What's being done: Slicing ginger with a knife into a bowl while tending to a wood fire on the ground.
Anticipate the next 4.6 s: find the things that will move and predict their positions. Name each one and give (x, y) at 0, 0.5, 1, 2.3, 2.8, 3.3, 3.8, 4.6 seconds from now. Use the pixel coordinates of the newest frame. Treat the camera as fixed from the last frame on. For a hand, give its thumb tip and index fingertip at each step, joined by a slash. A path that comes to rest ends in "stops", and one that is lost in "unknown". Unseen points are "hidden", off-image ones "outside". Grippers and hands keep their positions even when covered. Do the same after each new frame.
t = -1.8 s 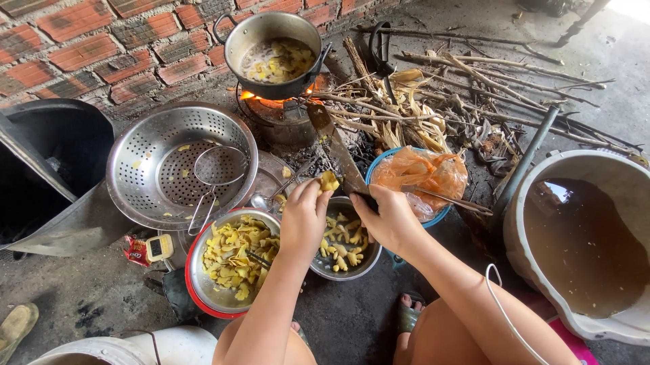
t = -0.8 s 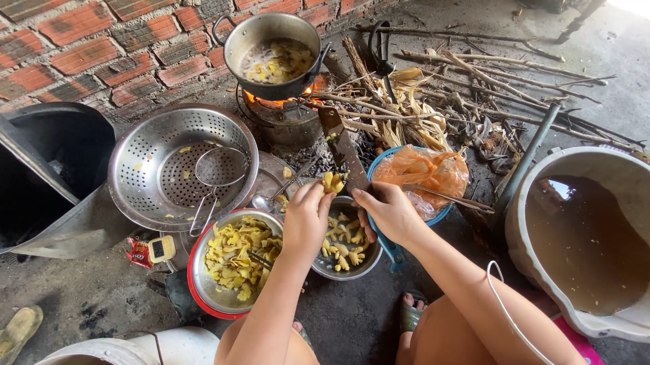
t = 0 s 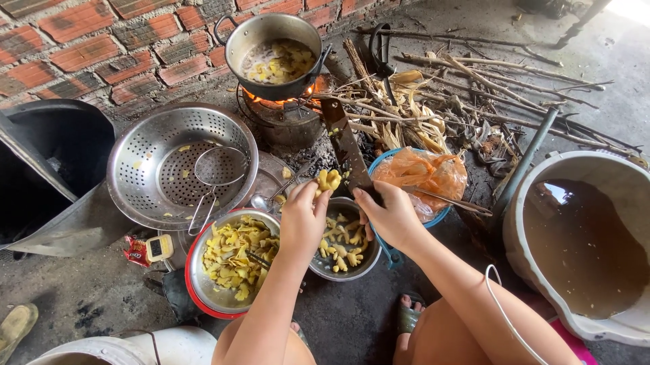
large knife with blue handle: (356, 172) (348, 177) (345, 175) (346, 178) (355, 171) (360, 177) (363, 184) (365, 197)
left hand: (329, 193)/(322, 185) (324, 191)/(319, 183) (325, 192)/(315, 182) (328, 195)/(326, 189) (324, 193)/(318, 180) (319, 187)/(311, 178) (319, 187)/(314, 175) (322, 193)/(321, 182)
right hand: (358, 190)/(357, 202) (353, 198)/(358, 214) (353, 197)/(366, 212) (355, 197)/(369, 207) (362, 191)/(368, 211) (362, 191)/(364, 211) (362, 197)/(361, 211) (364, 202)/(360, 214)

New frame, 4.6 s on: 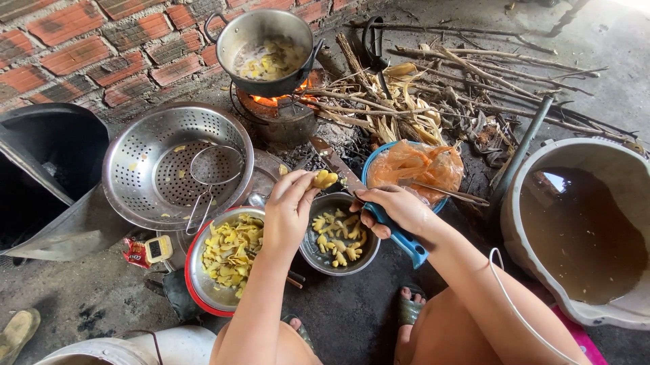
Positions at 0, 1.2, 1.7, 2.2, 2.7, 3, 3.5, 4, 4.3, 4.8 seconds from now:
large knife with blue handle: (359, 190) (361, 186) (353, 188) (357, 182) (352, 170) (339, 169) (348, 159) (354, 156) (352, 159) (330, 184)
knobby piece of peeled ginger: (324, 179) (332, 177) (319, 173) (317, 173) (297, 184) (310, 193) (327, 201) (331, 192) (315, 187) (306, 186)
left hand: (316, 188)/(314, 176) (326, 186)/(325, 173) (312, 182)/(310, 172) (312, 185)/(308, 173) (287, 176)/(307, 177) (287, 177)/(330, 195) (300, 180)/(349, 206) (347, 209)/(340, 197) (335, 205)/(323, 189) (323, 199)/(315, 193)
right hand: (358, 195)/(355, 207) (358, 182)/(357, 196) (350, 197)/(350, 208) (363, 201)/(374, 209) (362, 186)/(368, 200) (349, 196)/(364, 198) (343, 196)/(352, 182) (352, 183)/(363, 186) (363, 183)/(378, 195) (350, 200)/(360, 199)

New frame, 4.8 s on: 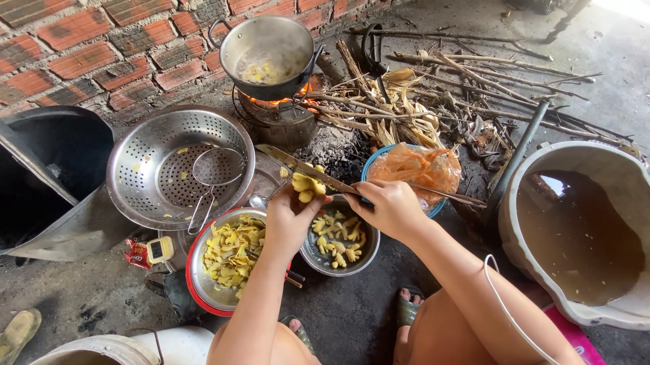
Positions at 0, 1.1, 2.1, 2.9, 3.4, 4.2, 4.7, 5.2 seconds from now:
large knife with blue handle: (330, 181) (372, 184) (375, 228) (370, 230) (372, 232) (369, 237) stops
knobby piece of peeled ginger: (308, 184) (317, 202) (329, 235) (328, 248) hidden hidden hidden hidden
pair of dark chopsticks: (288, 275) (288, 275) (288, 275) (288, 275) (288, 275) (258, 279) (246, 261) (250, 249)
left hand: (323, 196)/(316, 190) (324, 219)/(315, 221) (322, 239)/(320, 239) (323, 258)/(319, 255) (238, 269)/(235, 270) (203, 302)/(204, 309) (191, 305)/(202, 311) (181, 311)/(195, 309)
right hand: (350, 197)/(359, 197) (374, 205)/(390, 204) (389, 242)/(391, 232) (379, 246)/(377, 227) (377, 247)/(380, 227) (286, 297)/(263, 282) (250, 269)/(248, 263) (249, 253)/(247, 251)

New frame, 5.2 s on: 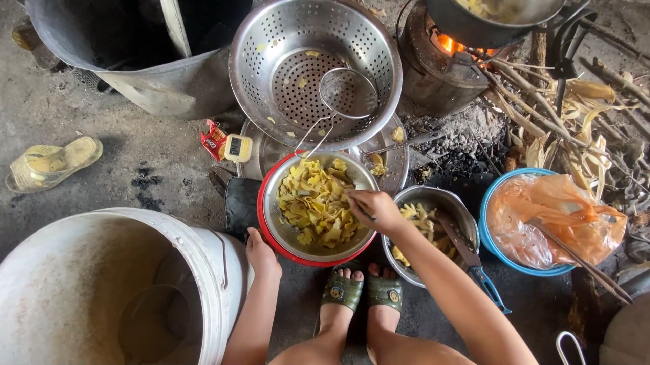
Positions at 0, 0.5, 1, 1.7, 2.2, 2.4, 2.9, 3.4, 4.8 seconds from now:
pair of dark chopsticks: (360, 203) (355, 232) (346, 246) (388, 211) (365, 239) (364, 255) (355, 219) (358, 195) (348, 234)
right hand: (350, 205)/(347, 201) (349, 231)/(351, 234) (340, 242)/(330, 236) (383, 212)/(381, 204) (360, 247)/(363, 244) (362, 255)/(357, 249) (352, 224)/(350, 217) (360, 195)/(355, 191) (365, 272)/(348, 244)

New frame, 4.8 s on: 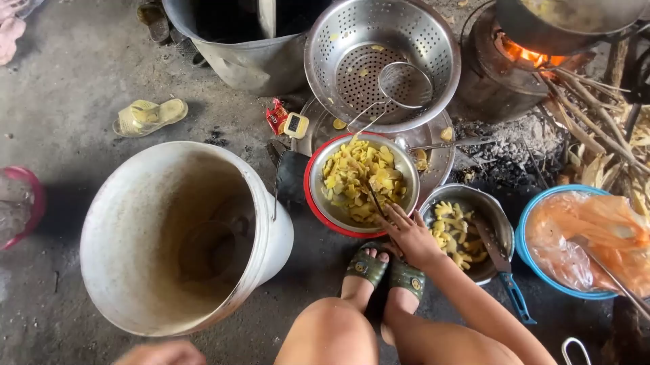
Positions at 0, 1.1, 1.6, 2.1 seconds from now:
pair of dark chopsticks: (381, 208) (391, 216) stops
right hand: (390, 247)/(379, 218) (424, 249)/(422, 225) (427, 259)/(428, 233) (425, 258)/(427, 237)

